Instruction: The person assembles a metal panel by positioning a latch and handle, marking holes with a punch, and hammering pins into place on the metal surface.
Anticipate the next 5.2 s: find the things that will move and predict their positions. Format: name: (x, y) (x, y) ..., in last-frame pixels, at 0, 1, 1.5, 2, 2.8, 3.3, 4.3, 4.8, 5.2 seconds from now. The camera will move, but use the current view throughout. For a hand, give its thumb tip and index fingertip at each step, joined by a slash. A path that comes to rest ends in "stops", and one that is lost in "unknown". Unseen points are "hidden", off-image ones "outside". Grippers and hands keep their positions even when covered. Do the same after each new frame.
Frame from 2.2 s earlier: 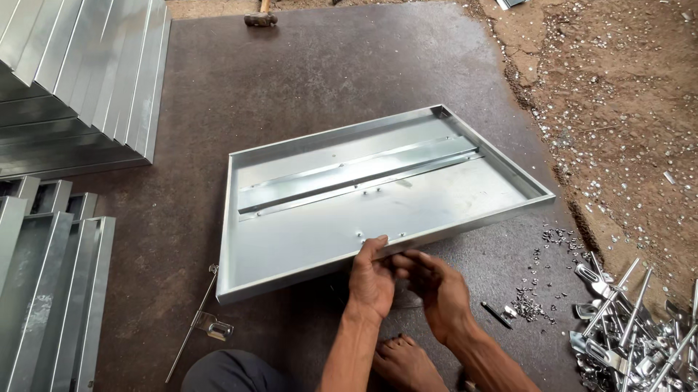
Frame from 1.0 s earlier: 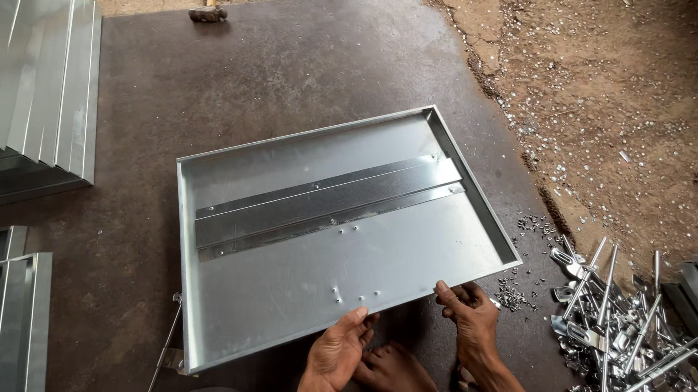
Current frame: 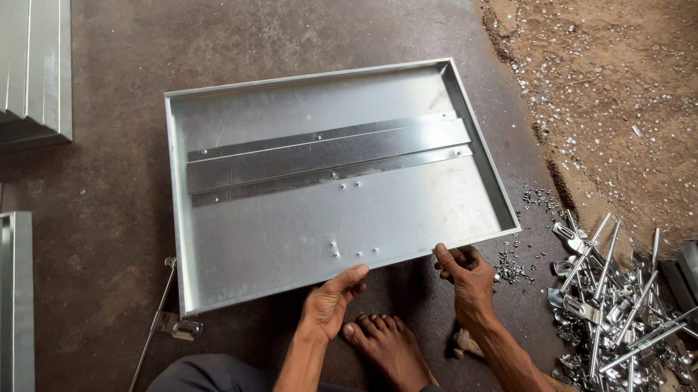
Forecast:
galvanized metal door panel: (333, 174) (332, 178) (329, 173) (333, 174) (348, 153) (369, 161) (373, 154) (374, 153) (393, 159)
wooden-handled ball-peen hammer: (469, 344) (420, 296) (407, 285) (500, 268) (469, 184) (442, 270) (486, 250) (482, 305) (497, 311)
left hand: (362, 272)/(357, 270) (357, 274)/(339, 253) (356, 273)/(332, 250) (354, 277)/(329, 252) (368, 245)/(362, 259) (367, 255)/(347, 236) (364, 250)/(341, 224) (378, 254)/(375, 266) (489, 275)/(490, 276)
right hand: (443, 251)/(450, 253) (441, 328)/(445, 339) (438, 314)/(447, 337) (504, 317)/(490, 337) (445, 231)/(456, 228) (453, 308)/(455, 320) (484, 287)/(480, 307) (485, 347)/(499, 341) (517, 259)/(523, 246)

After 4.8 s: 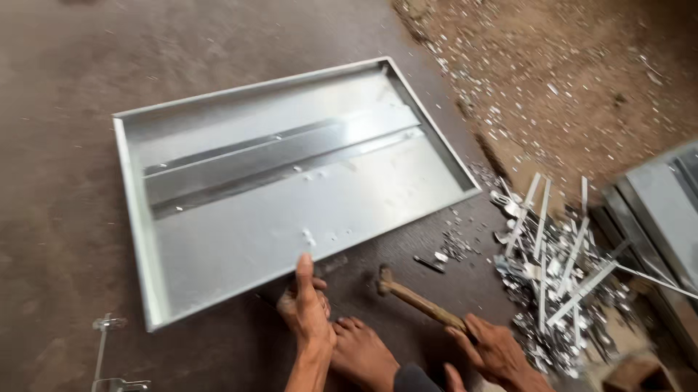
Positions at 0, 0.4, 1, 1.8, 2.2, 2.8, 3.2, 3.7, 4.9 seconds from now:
galvanized metal door panel: (292, 174) (313, 176) (313, 176) (313, 176) (313, 176) (313, 176) (313, 176) (299, 178) (282, 103)
wooden-handled ball-peen hammer: (425, 305) (348, 376) stops
small metal latch bracket: (441, 257) (428, 260) (407, 264) (400, 267) (393, 281) (384, 292) (384, 295) (372, 276) (237, 120)
left hand: (327, 272)/(328, 283) (445, 263)/(447, 264) (408, 271)/(406, 266) (394, 275)/(398, 269) (386, 278)/(390, 279) (378, 290)/(380, 289) (380, 296)/(383, 293) (309, 260)/(323, 241) (230, 116)/(234, 43)
right hand: (452, 337)/(465, 327) (466, 242)/(470, 228) (456, 211)/(456, 208) (424, 263)/(420, 259) (404, 278)/(401, 271) (394, 297)/(388, 282) (396, 304)/(389, 292) (387, 283)/(379, 270) (238, 125)/(247, 111)

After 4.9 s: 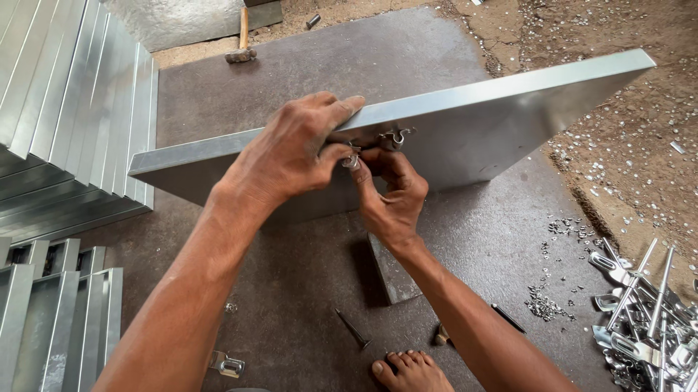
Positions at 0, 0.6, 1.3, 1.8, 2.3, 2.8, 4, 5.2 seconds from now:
galvanized metal door panel: (387, 147) (394, 151) (383, 138) (382, 138) (398, 203) (398, 229) (386, 229) (416, 203)
rectangular steel anvil block: (394, 270) (394, 270) (394, 270) (394, 270) (394, 270) hidden hidden (405, 287)
left hand: (350, 155)/(363, 104) (353, 167)/(357, 112) (342, 138)/(353, 91) (353, 141)/(358, 96) (381, 228)/(393, 201) (371, 308)/(378, 296) (396, 328)/(392, 314) (381, 210)/(385, 210)
right hand: (354, 162)/(361, 152) (357, 169)/(360, 159) (352, 148)/(359, 142) (367, 156)/(376, 146) (447, 222)/(409, 220) (425, 287)/(428, 295) (465, 309)/(475, 308) (425, 313)/(426, 289)

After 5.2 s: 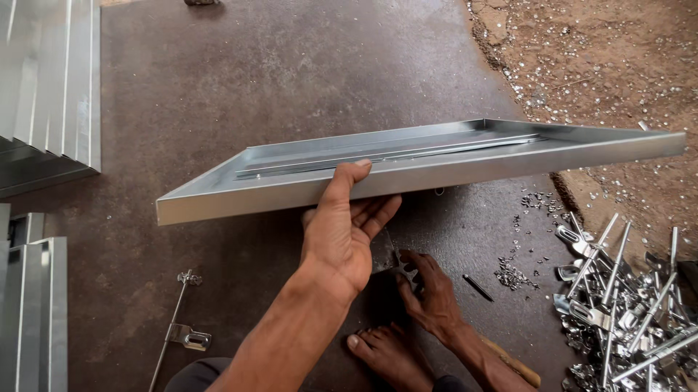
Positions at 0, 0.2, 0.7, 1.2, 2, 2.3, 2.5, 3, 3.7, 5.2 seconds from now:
galvanized metal door panel: (398, 161) (412, 139) (397, 89) (390, 47) (393, 47) (395, 49) (396, 60) (401, 98) (414, 153) (384, 194)
rectangular steel anvil block: (382, 250) (382, 240) (375, 218) (375, 218) (375, 218) (375, 218) (375, 218) (375, 218) hidden hidden
left hand: (362, 166)/(365, 169) (368, 123)/(374, 133) (354, 40)/(353, 69) outside/(350, 7) outside/(345, 24) outside/(352, 28) (348, 7)/(349, 45) (348, 73)/(357, 99) (365, 160)/(377, 162) (358, 281)/(366, 272)
right hand: (399, 277)/(401, 254) (395, 272)/(392, 255) (410, 201)/(405, 203) (377, 67)/(379, 58) (377, 62)/(381, 53) (381, 72)/(383, 64) (376, 90)/(378, 81) (374, 140)/(379, 132) (403, 205)/(388, 185) (480, 281)/(465, 253)

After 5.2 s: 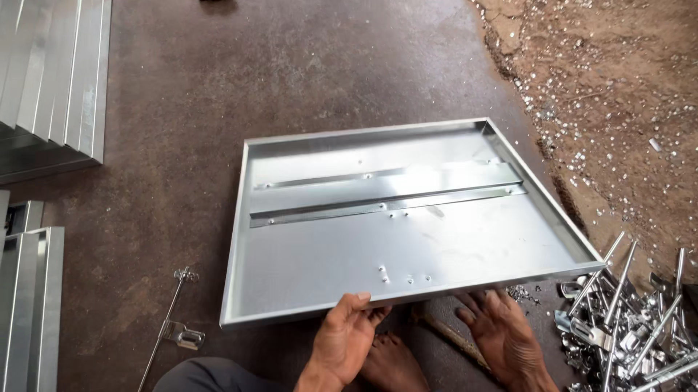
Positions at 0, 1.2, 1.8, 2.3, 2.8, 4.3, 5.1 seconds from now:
galvanized metal door panel: (390, 209) (383, 201) (372, 208) (380, 200) (383, 200) (386, 208) (377, 197)
wooden-handled ball-peen hammer: (456, 340) (478, 351) (449, 316) (450, 307) (547, 312) hidden (488, 357)
left hand: (361, 297)/(369, 287) (369, 308)/(368, 293) (372, 312)/(368, 291) (372, 306)/(366, 291) (368, 307)/(361, 292) (362, 286)/(358, 295) (299, 272)/(270, 279)
right hand: (484, 303)/(469, 271) (494, 373)/(511, 357) (469, 361)/(468, 376) (475, 350)/(475, 368) (478, 349)/(480, 366) (390, 299)/(397, 279) outside/(512, 374)

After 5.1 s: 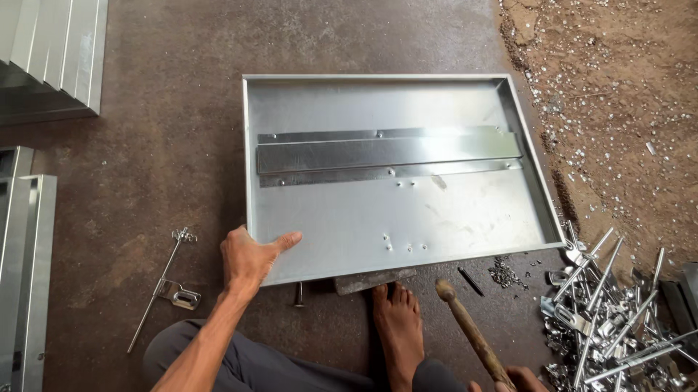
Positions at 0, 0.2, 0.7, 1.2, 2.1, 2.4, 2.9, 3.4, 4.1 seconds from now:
galvanized metal door panel: (393, 169) (389, 171) (393, 170) (411, 161) (390, 136) (401, 190) (399, 171) stops
wooden-handled ball-peen hammer: (473, 335) (432, 291) (513, 322) (471, 294) (488, 313) (488, 313) (488, 313) (488, 313) hidden
sliding latch rod with handle: (161, 287) (161, 287) (161, 287) (161, 287) (161, 287) (161, 287) (263, 226) (293, 183) (361, 138)
left hand: (299, 240)/(268, 244) (293, 240)/(262, 249) (299, 245)/(270, 246) (305, 238)/(271, 234) (294, 141)/(280, 149) (288, 246)/(279, 265) (270, 220)/(263, 213) (301, 183)/(302, 174) (412, 165)/(412, 165)
right hand: (482, 368)/(492, 353) (455, 332)/(453, 341) (526, 356)/(498, 346) (400, 308)/(404, 312) (472, 239)/(465, 243) (496, 265)/(504, 263) (527, 217)/(534, 214) (545, 211)/(543, 207) (538, 179)/(541, 177)

